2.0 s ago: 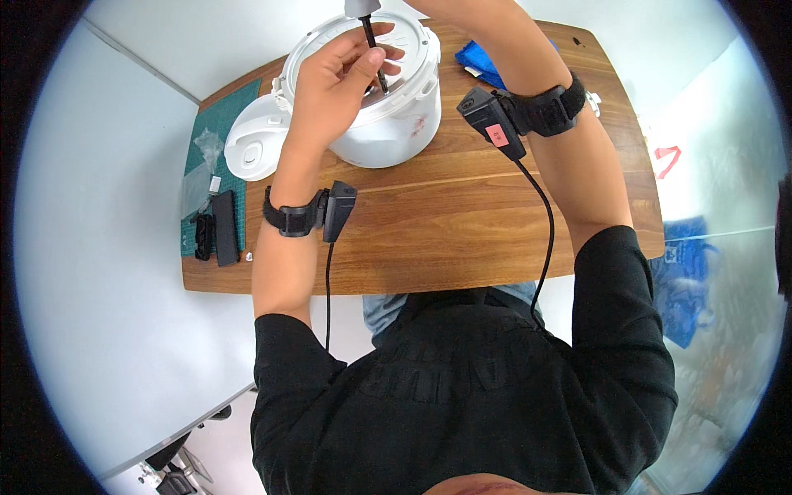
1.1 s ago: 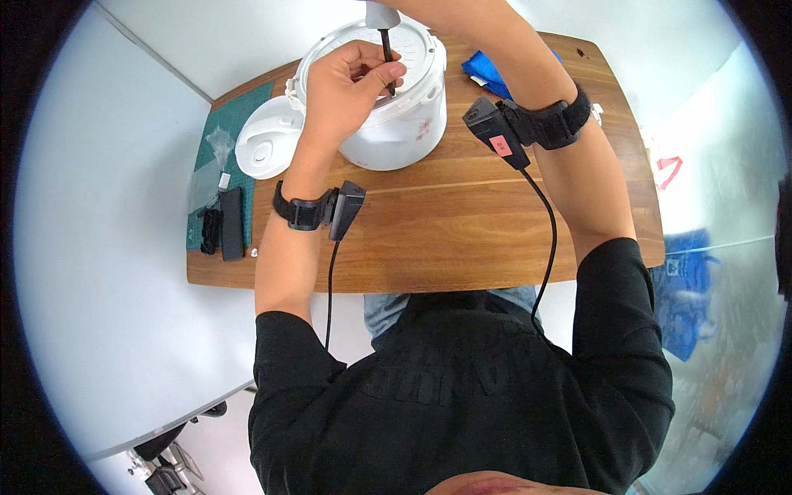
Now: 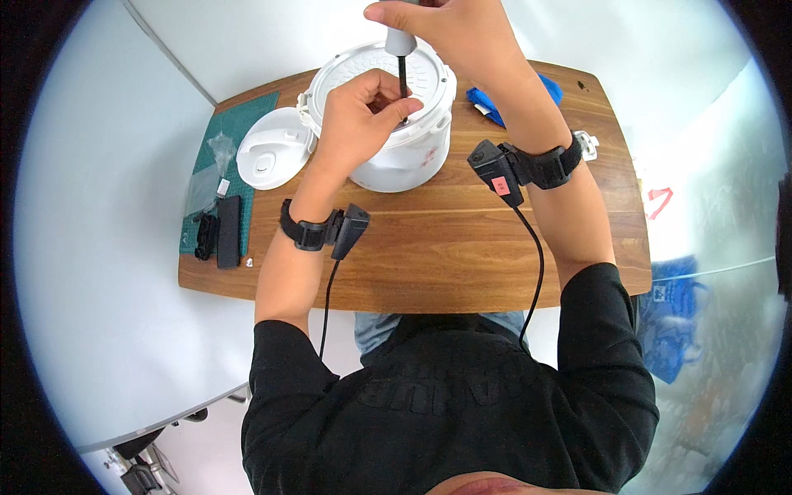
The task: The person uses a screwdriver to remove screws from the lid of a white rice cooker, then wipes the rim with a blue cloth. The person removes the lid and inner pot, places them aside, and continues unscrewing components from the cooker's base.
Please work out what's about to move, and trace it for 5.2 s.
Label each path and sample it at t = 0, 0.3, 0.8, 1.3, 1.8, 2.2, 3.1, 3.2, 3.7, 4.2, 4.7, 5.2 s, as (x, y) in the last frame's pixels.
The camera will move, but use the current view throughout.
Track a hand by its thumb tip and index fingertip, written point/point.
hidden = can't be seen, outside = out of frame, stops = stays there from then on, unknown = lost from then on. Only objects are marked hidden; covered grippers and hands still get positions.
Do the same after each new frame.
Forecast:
grey-handled screwdriver: (400, 42) (394, 37) (397, 34) (410, 40) (514, 48) (569, 97) (556, 101) (549, 92) (484, 40) (458, 42) (407, 42) (402, 47)
white rice cooker: (385, 116) (385, 116) (385, 116) (385, 116) (385, 116) (385, 116) (385, 116) (385, 116) (384, 116) (374, 124) stops
small silver screw: hidden hidden hidden hidden hidden (530, 151) (518, 172) (518, 172) hidden hidden hidden hidden
left hand: (418, 102)/(400, 104) (419, 103)/(400, 104) (408, 123)/(412, 99) (411, 115)/(410, 97) (459, 130)/(470, 95) (508, 166)/(519, 150) (503, 167)/(513, 154) (495, 172)/(503, 158) (438, 125)/(420, 88) (377, 165)/(390, 128) (399, 121)/(405, 95) (398, 107)/(411, 91)
right hand: (371, 1)/outside (370, 18)/outside (374, 24)/outside (389, 10)/outside outside (565, 72)/(573, 62) (553, 75)/(560, 61) (548, 64)/(554, 52) (480, 5)/outside (445, 5)/outside (384, 9)/outside (381, 17)/outside

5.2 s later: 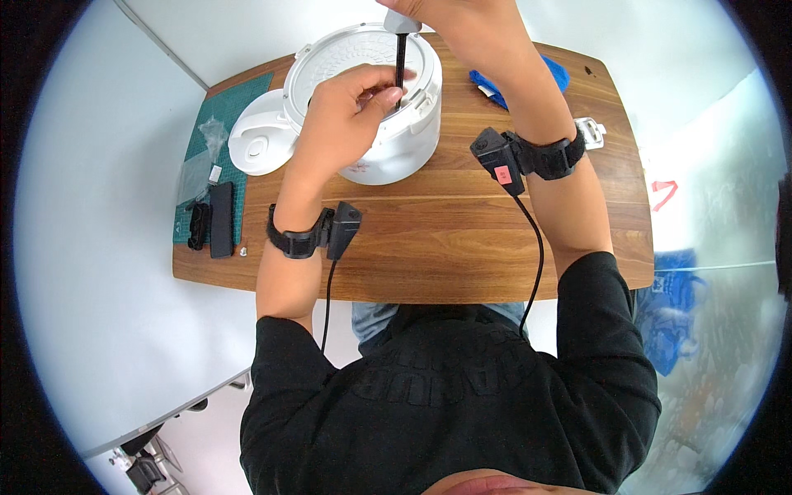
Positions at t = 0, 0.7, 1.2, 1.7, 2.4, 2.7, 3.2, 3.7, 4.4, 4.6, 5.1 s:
left hand: (397, 87)/(411, 70) (400, 79)/(405, 74) (405, 86)/(402, 76) (404, 83)/(405, 72) (406, 85)/(402, 69) (414, 86)/(409, 75) (413, 89)/(410, 81) (413, 100)/(414, 83) (402, 108)/(407, 83) (403, 109)/(406, 84) (404, 99)/(406, 87)
right hand: outside (372, 5)/outside (359, 10)/outside (361, 7)/outside (376, 3)/outside outside outside outside outside outside outside

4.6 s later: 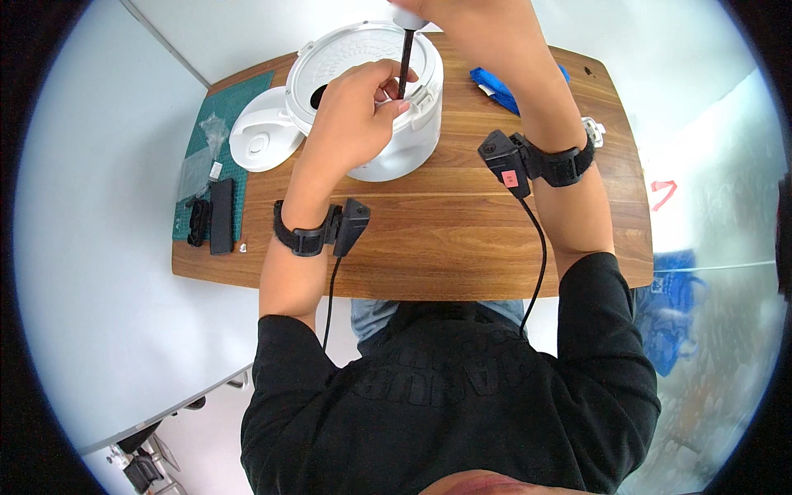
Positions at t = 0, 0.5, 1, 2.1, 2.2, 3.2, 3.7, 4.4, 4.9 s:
grey-handled screwdriver: (411, 19) (414, 13) (548, 47) (564, 76) (563, 75) (512, 54) (463, 30) (384, 21) (377, 22)
white rice cooker: (369, 103) (369, 103) (369, 103) (369, 103) (369, 103) (361, 105) (353, 108) stops
small silver screw: hidden hidden (494, 117) (518, 156) (518, 156) (518, 156) hidden hidden hidden
left hand: (405, 106)/(409, 81) (406, 96)/(408, 84) (490, 121)/(502, 92) (507, 162)/(514, 142) (505, 163)/(513, 142) (404, 133)/(393, 102) (380, 134)/(372, 100) (382, 120)/(375, 99) (380, 84)/(391, 73)
right hand: outside outside (563, 10)/outside (566, 58)/(586, 35) (565, 57)/(585, 34) (498, 32)/outside outside outside outside

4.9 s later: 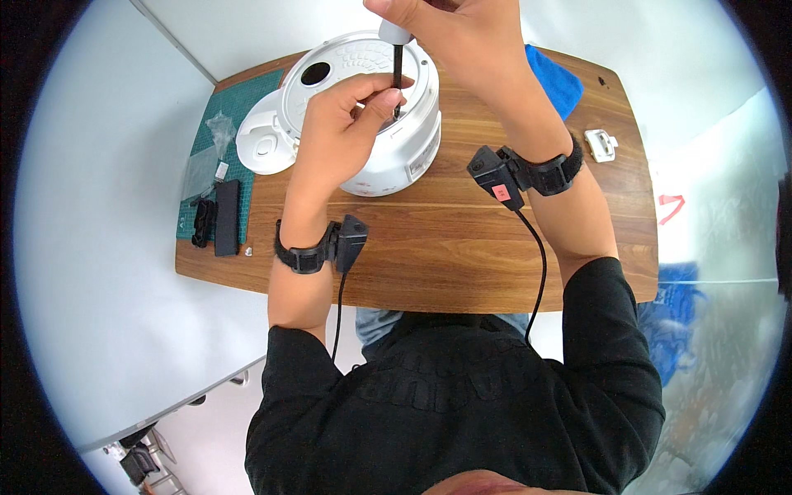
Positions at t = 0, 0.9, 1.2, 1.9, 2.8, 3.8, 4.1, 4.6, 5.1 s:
left hand: (395, 93)/(406, 81) (390, 96)/(400, 85) (394, 95)/(408, 83) (406, 96)/(396, 93) (405, 97)/(401, 86) (407, 101)/(405, 90) (406, 102)/(398, 97) (403, 118)/(405, 91) (404, 114)/(409, 91)
right hand: outside (358, 5)/outside (368, 16)/outside (350, 5)/outside (368, 11)/outside (366, 10)/outside (363, 27)/outside (374, 2)/outside (383, 2)/outside

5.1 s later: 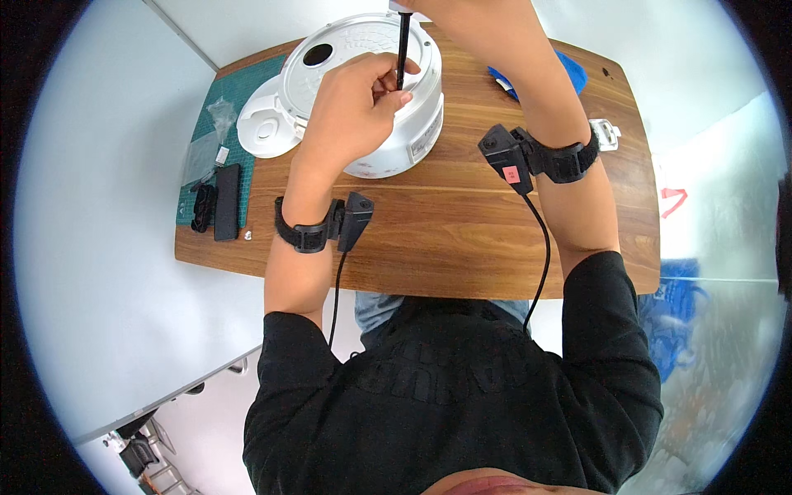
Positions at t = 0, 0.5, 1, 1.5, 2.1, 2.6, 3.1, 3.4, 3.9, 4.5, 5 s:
grey-handled screwdriver: (405, 7) (407, 10) (419, 9) (554, 41) (581, 82) (579, 87) (566, 78) (529, 63) (505, 48) (431, 1) (427, 7)
white rice cooker: (364, 95) (364, 95) (364, 95) (364, 95) (364, 95) (364, 95) (370, 91) (361, 96) (376, 95) stops
left hand: (407, 95)/(412, 71) (412, 91)/(408, 79) (414, 83)/(405, 75) (474, 117)/(487, 88) (519, 161)/(527, 146) (523, 158)/(525, 142) (431, 105)/(420, 86) (416, 105)/(391, 55) (393, 134)/(401, 95) (412, 74)/(421, 56) (420, 79)/(429, 63)
right hand: outside outside outside (569, 2)/outside (585, 55)/(598, 36) (590, 52)/(606, 37) (561, 56)/(579, 32) (524, 46)/(534, 31) (492, 23)/outside outside outside

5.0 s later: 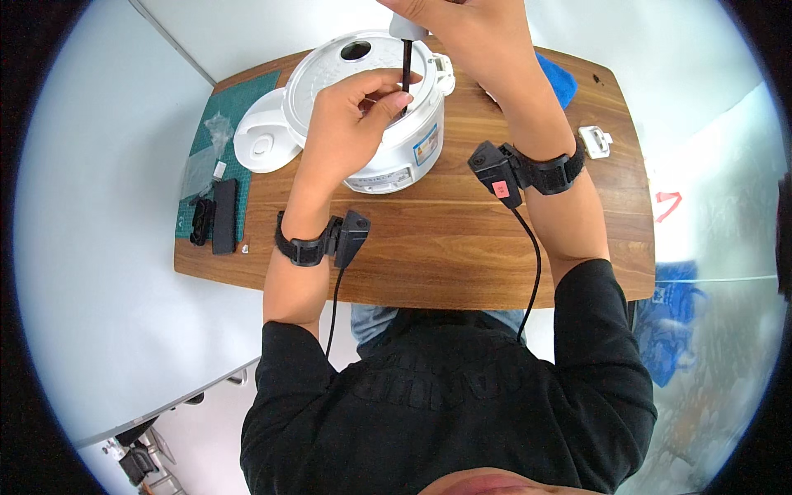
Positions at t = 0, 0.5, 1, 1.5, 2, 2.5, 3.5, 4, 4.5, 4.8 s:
grey-handled screwdriver: (408, 26) (399, 30) (393, 35) (405, 30) (398, 29) (394, 30) (396, 30) (402, 26) (398, 26) (405, 29)
right hand: outside (372, 3)/outside (368, 17)/outside (375, 17)/outside (378, 13)/outside (373, 11)/outside (373, 11)/outside (378, 6)/outside (375, 15)/outside (374, 11)/outside

